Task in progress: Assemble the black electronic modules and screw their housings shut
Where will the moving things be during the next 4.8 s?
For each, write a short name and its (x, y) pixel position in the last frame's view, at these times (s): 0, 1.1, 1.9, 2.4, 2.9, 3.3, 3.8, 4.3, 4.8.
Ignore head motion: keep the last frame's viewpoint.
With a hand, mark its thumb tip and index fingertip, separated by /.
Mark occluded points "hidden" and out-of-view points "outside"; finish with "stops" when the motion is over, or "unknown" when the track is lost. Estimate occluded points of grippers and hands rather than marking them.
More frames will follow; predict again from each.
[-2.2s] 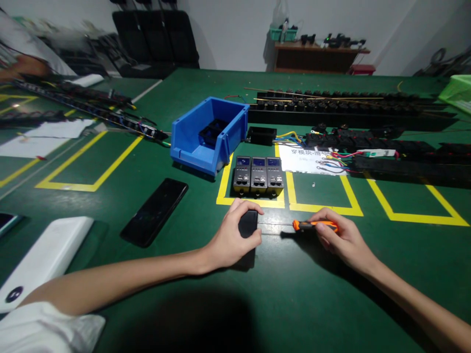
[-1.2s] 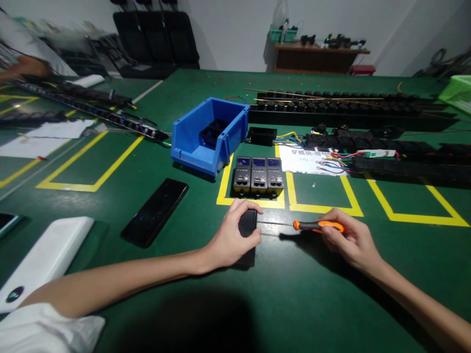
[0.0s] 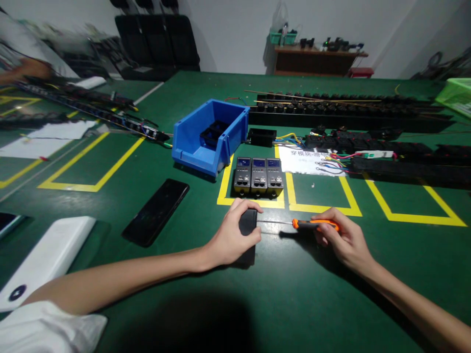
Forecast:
right hand: (319, 223)/(315, 224) (321, 227)/(319, 218) (318, 225)/(314, 229) (319, 230)/(318, 221) (318, 227)/(314, 222) (319, 223)/(315, 230) (314, 228)/(315, 221) (314, 228)/(315, 227) (310, 226)/(310, 223)

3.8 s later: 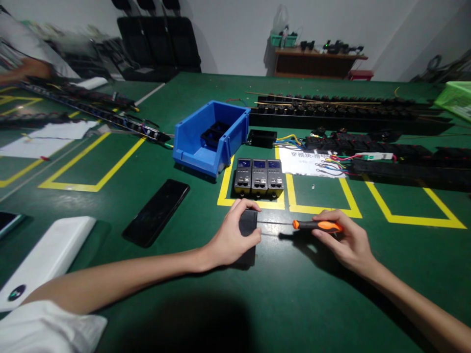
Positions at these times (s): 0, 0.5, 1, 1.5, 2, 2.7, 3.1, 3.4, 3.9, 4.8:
right hand: (314, 229)/(315, 222) (314, 229)/(315, 229) (310, 227)/(310, 224) (311, 223)/(310, 219) (313, 220)/(310, 227) (310, 226)/(309, 222) (310, 222)/(309, 229) (308, 223)/(307, 227) (309, 229)/(308, 224) (309, 228)/(311, 221)

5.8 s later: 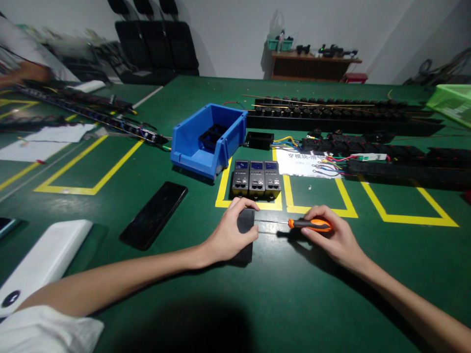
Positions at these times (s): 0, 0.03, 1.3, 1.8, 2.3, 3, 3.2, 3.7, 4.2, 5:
left hand: (254, 226)/(258, 212) (254, 226)/(258, 212) (255, 221)/(251, 205) (258, 215)/(254, 198) (261, 230)/(253, 203) (262, 229)/(254, 209) stops
right hand: (304, 229)/(308, 222) (304, 229)/(308, 222) (308, 226)/(312, 220) (312, 228)/(317, 222) (310, 232)/(313, 226) (308, 225)/(309, 230) (305, 231)/(307, 227) (306, 236)/(299, 228) (305, 224)/(305, 235) (306, 227)/(306, 221)

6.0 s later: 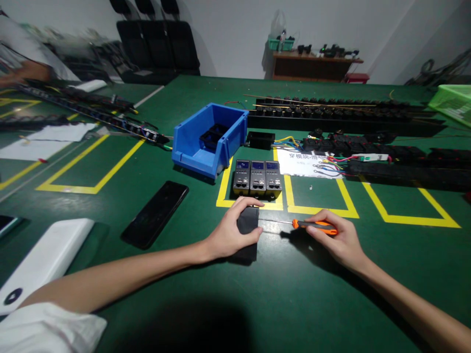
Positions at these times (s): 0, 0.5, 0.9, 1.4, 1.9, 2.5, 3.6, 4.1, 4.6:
black electronic module: (247, 230) (247, 231) (247, 230) (247, 230) (248, 230) (247, 230) (251, 273) (265, 244) (269, 217)
orange and black screwdriver: (303, 225) (302, 224) (302, 223) (303, 225) (303, 224) (308, 220) (282, 238) stops
left hand: (260, 229)/(263, 207) (259, 229)/(262, 212) (260, 229)/(261, 211) (260, 229)/(262, 211) (260, 230)/(261, 211) (259, 228)/(260, 210) (263, 292)/(257, 296) (265, 270)/(268, 224) (266, 230)/(262, 204)
right hand: (306, 227)/(308, 226) (305, 227)/(306, 226) (305, 224)/(308, 229) (305, 229)/(307, 225) (306, 225)/(307, 226) (313, 221)/(314, 222) (266, 296)/(263, 257) (282, 254)/(282, 235) (286, 231)/(286, 203)

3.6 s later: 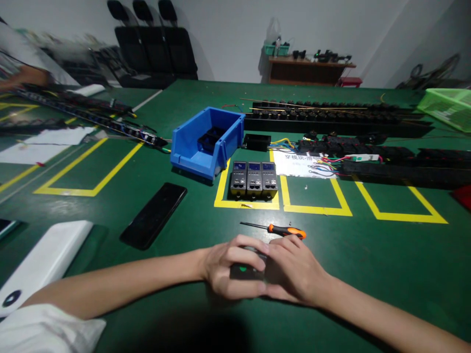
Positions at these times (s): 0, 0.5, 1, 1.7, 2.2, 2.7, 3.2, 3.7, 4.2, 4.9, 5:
black electronic module: (248, 270) (261, 241) (265, 215) (265, 217) (262, 209) (264, 207) (264, 211) (268, 212) (251, 211) stops
orange and black screwdriver: (279, 230) (279, 230) (279, 230) (279, 230) (279, 230) (279, 230) (279, 230) (279, 230) (275, 232) (300, 225) (302, 223)
left hand: (260, 287)/(254, 290) (262, 266)/(263, 221) (262, 228)/(259, 203) (265, 227)/(260, 208) (266, 217)/(260, 199) (267, 215)/(263, 196) (258, 200)/(262, 196) (262, 216)/(268, 196) (261, 219)/(259, 194) (257, 212)/(257, 180) (258, 215)/(256, 181)
right hand: (262, 292)/(260, 254) (278, 251)/(277, 232) (282, 228)/(281, 202) (281, 227)/(280, 204) (275, 218)/(275, 199) (278, 213)/(279, 194) (286, 204)/(282, 194) (290, 201)/(286, 194) (275, 248)/(279, 232) (304, 234)/(304, 226) (306, 230)/(305, 223)

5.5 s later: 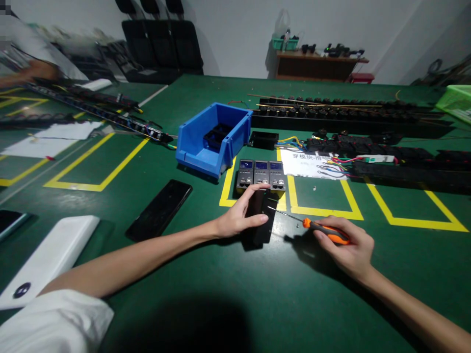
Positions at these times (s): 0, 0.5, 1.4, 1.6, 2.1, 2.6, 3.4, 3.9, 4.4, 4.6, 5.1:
black electronic module: (259, 215) (256, 212) (254, 216) (251, 217) stops
orange and black screwdriver: (314, 227) (315, 228) (314, 228) (315, 228) (311, 229) (312, 229) (309, 223) stops
left hand: (268, 220)/(270, 187) (269, 220)/(264, 188) (270, 222)/(264, 194) (266, 223)/(258, 194) (266, 221)/(259, 195) (267, 222)/(260, 196) stops
right hand: (315, 232)/(317, 227) (319, 231)/(324, 229) (319, 230)/(324, 230) (319, 229)/(325, 230) (316, 232)/(320, 229) (316, 231)/(320, 229) (319, 226)/(322, 217) (320, 219)/(319, 215) (321, 220)/(320, 222) (321, 219)/(321, 227) (321, 227)/(324, 218)

